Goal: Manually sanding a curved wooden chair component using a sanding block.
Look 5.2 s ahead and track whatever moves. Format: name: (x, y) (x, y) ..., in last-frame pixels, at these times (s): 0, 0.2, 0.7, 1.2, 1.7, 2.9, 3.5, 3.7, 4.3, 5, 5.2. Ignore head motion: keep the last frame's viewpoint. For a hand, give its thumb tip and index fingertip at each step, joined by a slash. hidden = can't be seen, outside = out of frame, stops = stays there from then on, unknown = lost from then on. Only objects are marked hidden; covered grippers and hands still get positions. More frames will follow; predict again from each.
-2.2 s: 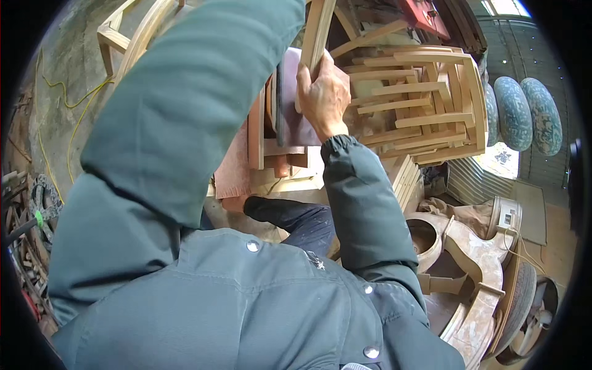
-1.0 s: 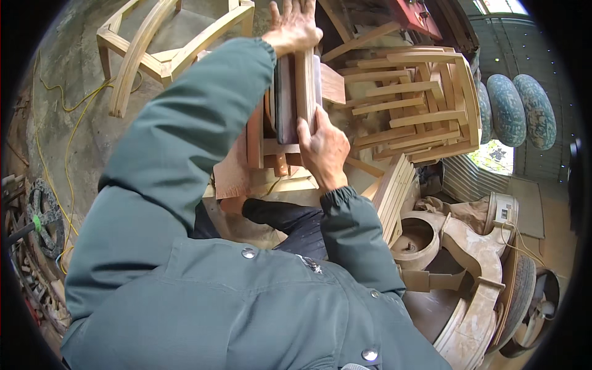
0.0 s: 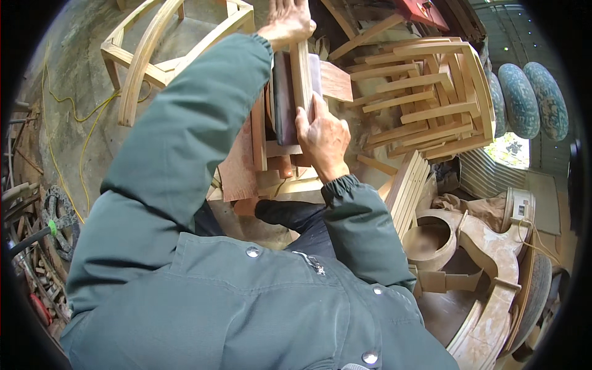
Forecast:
curved wooden chair rail: (300, 60) (302, 84) (306, 155) (303, 77) (311, 107) (305, 132) (301, 78) (312, 117) (332, 231) (327, 222) (322, 204)
left hand: (306, 21)/outside (308, 45)/(296, 12) (312, 101)/(303, 58) (314, 20)/outside (318, 22)/outside (303, 32)/outside (305, 22)/outside (308, 37)/(305, 4) (337, 174)/(328, 171) (330, 163)/(331, 126) (322, 130)/(321, 94)
right hand: (301, 109)/(315, 92) (305, 151)/(318, 133) (311, 258)/(327, 230) (309, 168)/(322, 134) (321, 223)/(335, 186) (319, 252)/(334, 217) (308, 174)/(321, 138) (324, 239)/(338, 202) (372, 350)/(387, 323) (336, 304)/(351, 294) (331, 286)/(348, 277)

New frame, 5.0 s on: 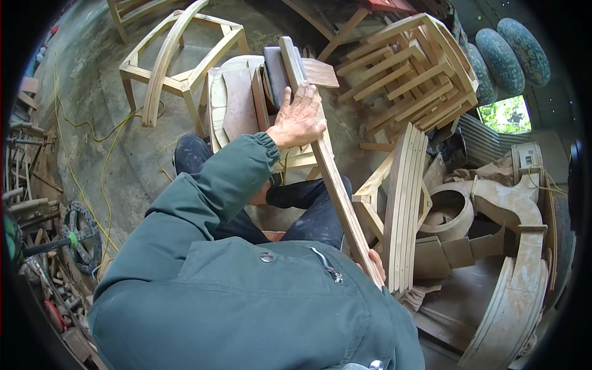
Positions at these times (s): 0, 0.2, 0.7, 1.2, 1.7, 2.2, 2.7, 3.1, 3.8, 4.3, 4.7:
curved wooden chair rail: (329, 171) (321, 155) (301, 101) (313, 122) (363, 189) (344, 176) (319, 107) (313, 94) (384, 164) (390, 101) (383, 32)
left hand: (321, 121)/(316, 94) (309, 98)/(303, 73) (284, 35)/(281, 16) (292, 58)/(285, 38) (335, 125)/(322, 100) (324, 120)/(313, 95) (292, 45)/(287, 31) (285, 35)/(280, 24) (335, 117)/(335, 106) (349, 95)/(343, 80) (350, 62)/(341, 52)
right hand: (356, 261)/(369, 247) (347, 238)/(361, 225) (312, 150)/(325, 136) (338, 183)/(350, 166) (408, 289)/(426, 269) (384, 265)/(396, 254) (339, 156)/(352, 139) (330, 138)/(343, 123) (485, 276)/(500, 247) (495, 103)/(480, 107) outside

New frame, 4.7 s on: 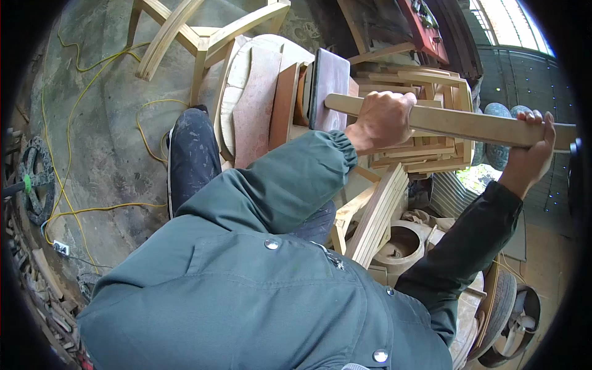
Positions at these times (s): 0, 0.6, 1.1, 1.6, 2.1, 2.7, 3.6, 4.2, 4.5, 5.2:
curved wooden chair rail: (458, 124) (425, 83) (440, 131) (410, 61) (387, 43) (365, 55) (452, 241) (421, 237) (418, 232) (459, 230)
left hand: (409, 123)/(407, 109) (406, 101)/(397, 91) (405, 112)/(401, 98) (391, 81)/(384, 60) (364, 85)/(376, 44) (356, 87)/(369, 51) (372, 244)/(377, 224) (414, 299)/(435, 268) (399, 284)/(415, 251) (412, 212)/(440, 173)
right hand: (544, 117)/(539, 118) (434, 52)/(447, 51) (434, 101)/(437, 104) (420, 40)/(430, 43) (394, 13)/(397, 16) (369, 19)/(371, 19) (510, 242)/(505, 235) (423, 208)/(420, 212) (427, 208)/(426, 212) (468, 249)/(477, 241)

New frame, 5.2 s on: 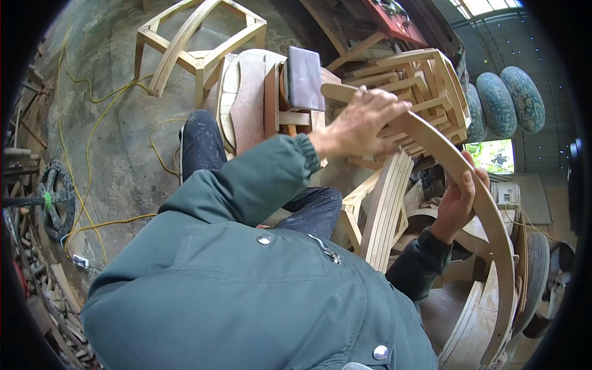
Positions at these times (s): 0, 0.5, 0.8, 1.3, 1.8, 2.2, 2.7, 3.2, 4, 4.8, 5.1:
curved wooden chair rail: (449, 155) (453, 102) (427, 125) (381, 126) (456, 108) (423, 139) (389, 160) (376, 160) (349, 105) (344, 132) (362, 173)
left hand: (396, 152)/(405, 105) (382, 93)/(372, 77) (371, 92)/(363, 75) (357, 97)/(350, 78) (384, 84)/(374, 91) (372, 99)/(362, 85) (368, 137)/(362, 116) (363, 131)/(355, 115) (340, 67)/(330, 67) (337, 80)/(328, 64) (354, 125)/(343, 101)
right hand: (468, 174)/(475, 165) (450, 98)/(458, 86) (427, 125)/(438, 117) (385, 145)/(401, 140) (452, 104)/(458, 91) (423, 139)/(429, 126) (406, 261)/(439, 229) (392, 268)/(415, 237) (362, 194)/(382, 161) (343, 220)/(365, 194) (364, 275)/(388, 249)

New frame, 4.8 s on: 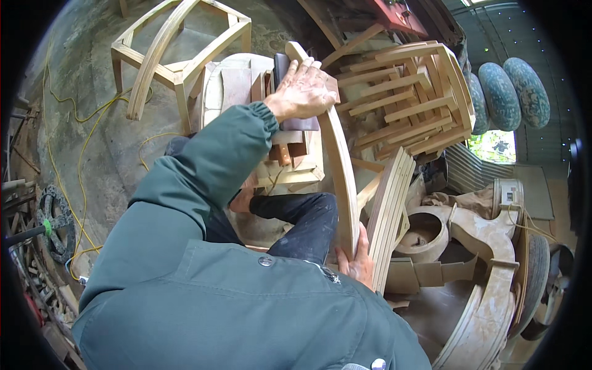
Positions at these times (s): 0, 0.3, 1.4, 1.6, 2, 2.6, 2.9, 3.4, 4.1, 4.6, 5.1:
curved wooden chair rail: (339, 157) (359, 204) (329, 201) (342, 204) (356, 181) (367, 195) (375, 181) (395, 192) (394, 203) (382, 164) (324, 74)
left hand: (331, 94)/(320, 73) (351, 150)/(338, 119) (307, 122)/(318, 109) (294, 112)/(317, 117) (339, 131)/(341, 138) (351, 137)/(347, 139) (337, 108)/(342, 120) (345, 125)/(352, 133) (329, 122)/(345, 125) (334, 128)/(344, 132) (291, 156)/(296, 154)
right hand: (339, 250)/(362, 224) (360, 303)/(384, 279) (330, 300)/(335, 281) (339, 302)/(349, 280) (364, 280)/(371, 252) (381, 290)/(394, 264) (398, 273)/(414, 242) (455, 272)/(457, 249) (455, 286)/(460, 253) (434, 237)/(431, 197) (323, 87)/(321, 60)

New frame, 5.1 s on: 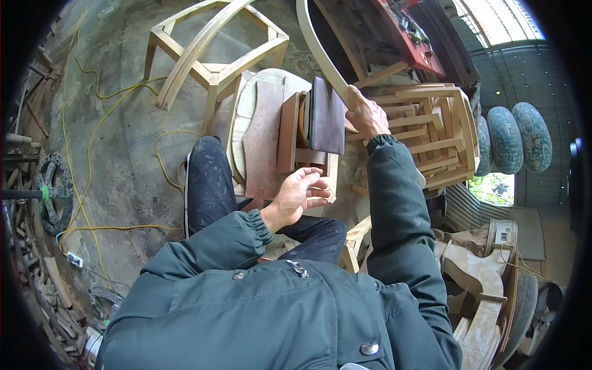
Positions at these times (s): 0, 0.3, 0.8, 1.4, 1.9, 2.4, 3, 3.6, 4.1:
curved wooden chair rail: (353, 104) (368, 152) (383, 251) (356, 107) (353, 171) (347, 232) (350, 132) (353, 177) (372, 198)
left hand: (316, 174)/(319, 173) (331, 167)/(332, 165) (366, 196)/(363, 193) (327, 172)/(329, 169) (333, 168)/(329, 164) (344, 207)/(344, 196) (300, 177)/(302, 173) (337, 176)/(336, 175) (373, 189)/(374, 188)
right hand: (351, 115)/(353, 90) (380, 186)/(381, 156) (410, 325)/(417, 295) (358, 125)/(360, 98) (367, 225)/(374, 191) (359, 312)/(372, 291) (357, 146)/(348, 154) (354, 257)/(360, 234) (367, 297)/(368, 274)

